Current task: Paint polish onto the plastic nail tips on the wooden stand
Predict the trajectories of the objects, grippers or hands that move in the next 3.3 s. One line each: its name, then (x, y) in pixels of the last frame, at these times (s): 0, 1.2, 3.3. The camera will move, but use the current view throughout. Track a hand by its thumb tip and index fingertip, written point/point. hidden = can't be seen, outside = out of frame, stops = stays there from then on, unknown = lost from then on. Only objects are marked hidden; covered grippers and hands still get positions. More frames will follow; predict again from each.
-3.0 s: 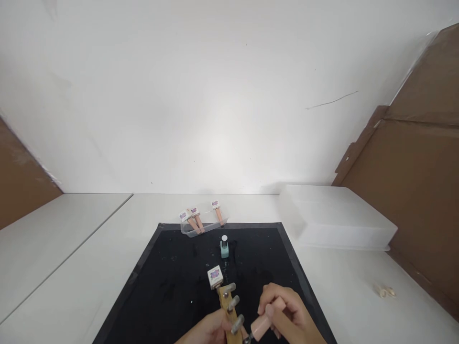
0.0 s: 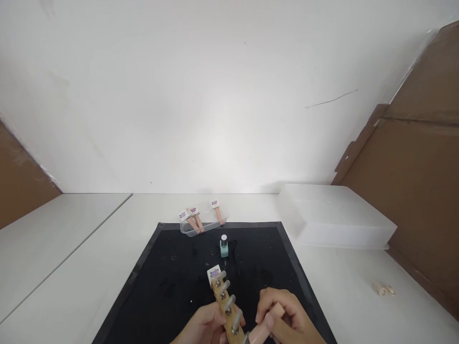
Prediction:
pink-handled nail polish brush: (265, 327) (261, 310) (264, 320)
left hand: (228, 320)/(242, 324) (221, 309)/(233, 303) (228, 342)/(244, 327)
right hand: (267, 310)/(256, 324) (266, 307)/(255, 311) (256, 291)/(260, 317)

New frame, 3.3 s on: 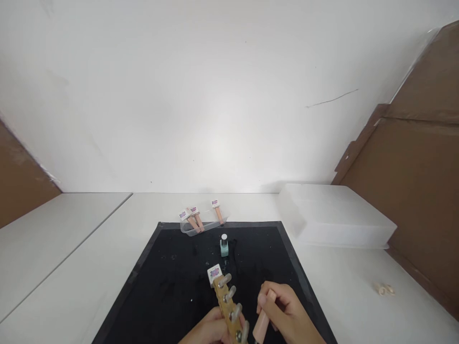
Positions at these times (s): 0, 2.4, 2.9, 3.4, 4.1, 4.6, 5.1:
pink-handled nail polish brush: (264, 318) (269, 312) (264, 300) (263, 297) (260, 299) (260, 304) (260, 308)
left hand: (228, 340)/(244, 326) (228, 331)/(240, 322) unknown
right hand: (256, 289)/(260, 315) (262, 277)/(265, 307) (267, 276)/(261, 295) (266, 282)/(259, 296) (262, 287)/(255, 299) (263, 298)/(255, 306) (261, 306)/(257, 318)

